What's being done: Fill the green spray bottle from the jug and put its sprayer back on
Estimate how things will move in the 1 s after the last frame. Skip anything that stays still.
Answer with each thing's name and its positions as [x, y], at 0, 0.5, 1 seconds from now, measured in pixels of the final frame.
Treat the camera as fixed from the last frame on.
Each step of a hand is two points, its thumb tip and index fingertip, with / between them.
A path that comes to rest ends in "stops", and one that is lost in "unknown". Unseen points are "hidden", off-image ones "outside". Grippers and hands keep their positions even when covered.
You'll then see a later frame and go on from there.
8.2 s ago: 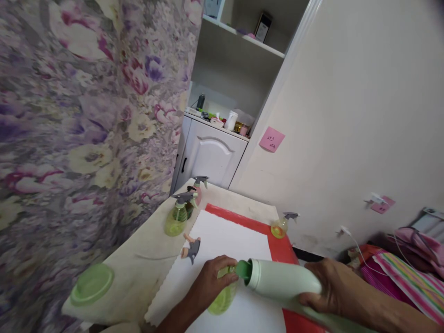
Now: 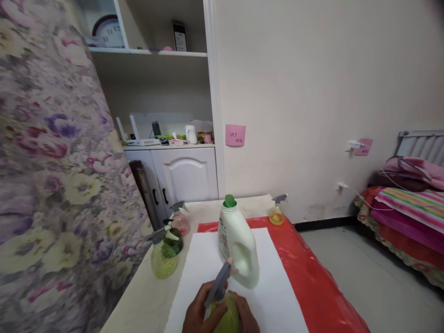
left hand: [224, 301]/[224, 288] [224, 295]/[228, 281] [226, 296]/[231, 278]

